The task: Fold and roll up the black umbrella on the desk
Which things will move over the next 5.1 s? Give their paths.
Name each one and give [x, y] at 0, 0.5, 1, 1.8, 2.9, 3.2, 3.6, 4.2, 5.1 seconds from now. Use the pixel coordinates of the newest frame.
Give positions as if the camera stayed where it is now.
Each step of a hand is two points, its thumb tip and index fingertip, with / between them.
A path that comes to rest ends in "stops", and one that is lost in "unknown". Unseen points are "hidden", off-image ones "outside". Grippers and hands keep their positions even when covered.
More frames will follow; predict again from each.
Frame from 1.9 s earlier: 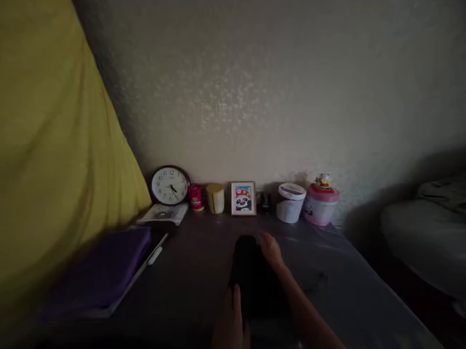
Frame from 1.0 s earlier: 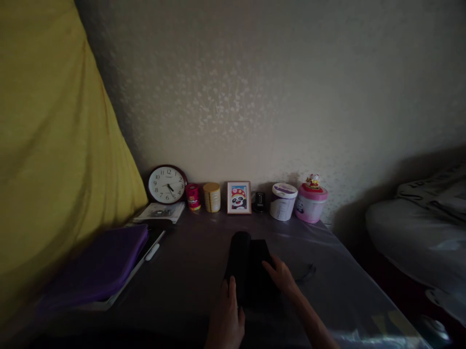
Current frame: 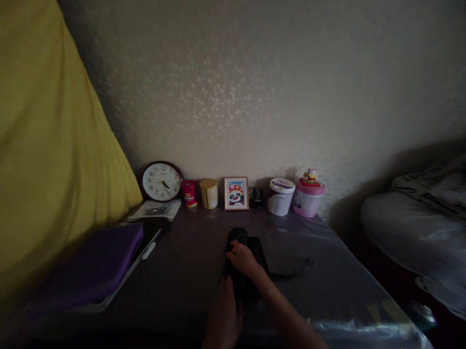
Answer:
black folding umbrella: [240, 273] [239, 278] [237, 270] [237, 258] [239, 265] [240, 266] [236, 268] [233, 270] [233, 262]
right hand: [231, 253]/[230, 248] [226, 258]/[222, 259] [234, 260]/[227, 256] [225, 263]/[218, 265] [255, 247]/[254, 247] [244, 242]/[245, 241] [234, 244]/[237, 239] [227, 247]/[230, 245] [237, 240]/[236, 231]

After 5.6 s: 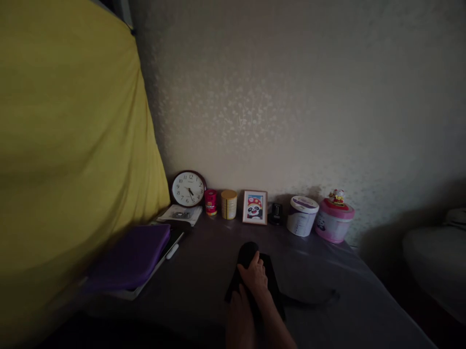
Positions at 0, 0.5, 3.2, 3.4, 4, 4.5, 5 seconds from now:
black folding umbrella: [246, 283] [257, 286] [270, 294] stops
left hand: [238, 309]/[243, 289] [253, 338]/[246, 291] outside/[263, 314] outside/[255, 311] outside/[257, 303] outside/[253, 301] outside/[252, 301]
right hand: [242, 264]/[257, 252] [256, 263]/[267, 255] [266, 269]/[269, 266] stops

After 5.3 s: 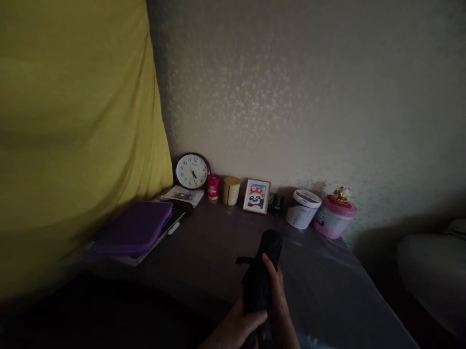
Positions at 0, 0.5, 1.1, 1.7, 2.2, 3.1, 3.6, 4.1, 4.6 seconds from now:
black folding umbrella: [261, 281] [259, 273] [254, 272] [256, 267] [254, 267] [255, 268] [253, 275] [257, 270] [257, 270]
left hand: [265, 313]/[257, 284] [253, 306]/[248, 265] [247, 294]/[246, 264] [248, 295]/[250, 263] [248, 296]/[253, 269] [238, 306]/[249, 274] [230, 301]/[242, 269] [233, 300]/[241, 271] [234, 300]/[240, 271]
right hand: [265, 257]/[264, 255] [258, 255]/[273, 253] [259, 260]/[257, 259] [265, 267]/[263, 266] [255, 259]/[252, 259] [260, 257]/[256, 251] [251, 259]/[244, 253] [285, 269]/[280, 265] [295, 277]/[289, 272]

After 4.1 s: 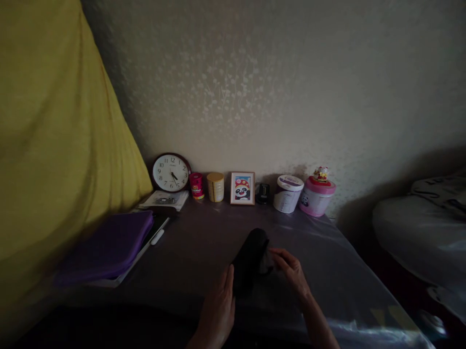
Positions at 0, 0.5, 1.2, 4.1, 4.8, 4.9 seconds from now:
black folding umbrella: [248, 262] [249, 262] [244, 261] [244, 252] [259, 266] [259, 267]
left hand: [227, 296]/[233, 266] [229, 296]/[231, 266] [229, 284]/[227, 263] [240, 281]/[238, 274] [240, 290]/[237, 271] [240, 292]/[239, 270]
right hand: [275, 255]/[270, 252] [285, 260]/[280, 257] [285, 261]/[279, 258] unknown

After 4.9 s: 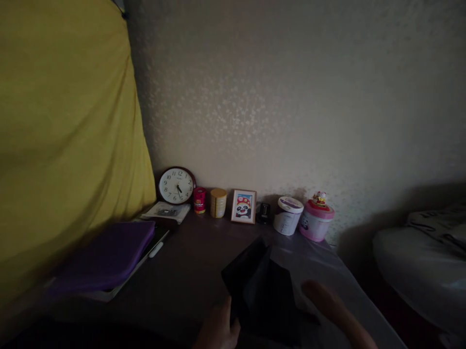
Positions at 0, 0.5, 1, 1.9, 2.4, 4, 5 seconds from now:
left hand: [237, 318]/[236, 293] [244, 317]/[241, 306] [244, 324]/[239, 313] [233, 334]/[239, 291] [229, 332]/[235, 294] [239, 323]/[232, 295] [241, 317]/[241, 300]
right hand: [300, 288]/[301, 294] [260, 258]/[250, 255] [245, 254]/[243, 256] [242, 267]/[238, 267] [245, 272]/[240, 266] [279, 290]/[279, 284] [237, 265]/[234, 276]

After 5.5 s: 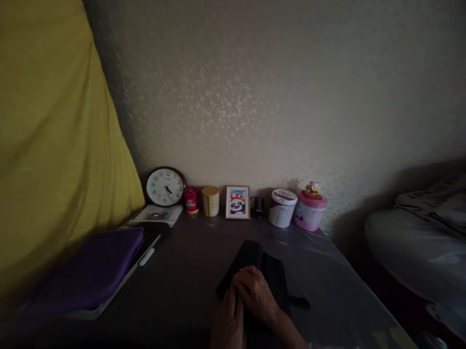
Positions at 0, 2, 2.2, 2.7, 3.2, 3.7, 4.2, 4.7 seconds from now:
left hand: [232, 320]/[241, 291] [233, 330]/[238, 289] [231, 326]/[238, 289] [232, 318]/[237, 297] [238, 316]/[234, 294] [239, 312]/[243, 283] [235, 316]/[242, 282] [234, 314]/[240, 283]
right hand: [237, 280]/[231, 285] [274, 271]/[274, 270] [261, 259]/[261, 255] [238, 260]/[239, 251] [234, 259]/[231, 268] [239, 274]/[232, 275] [248, 243]/[244, 240] [255, 249]/[251, 242]

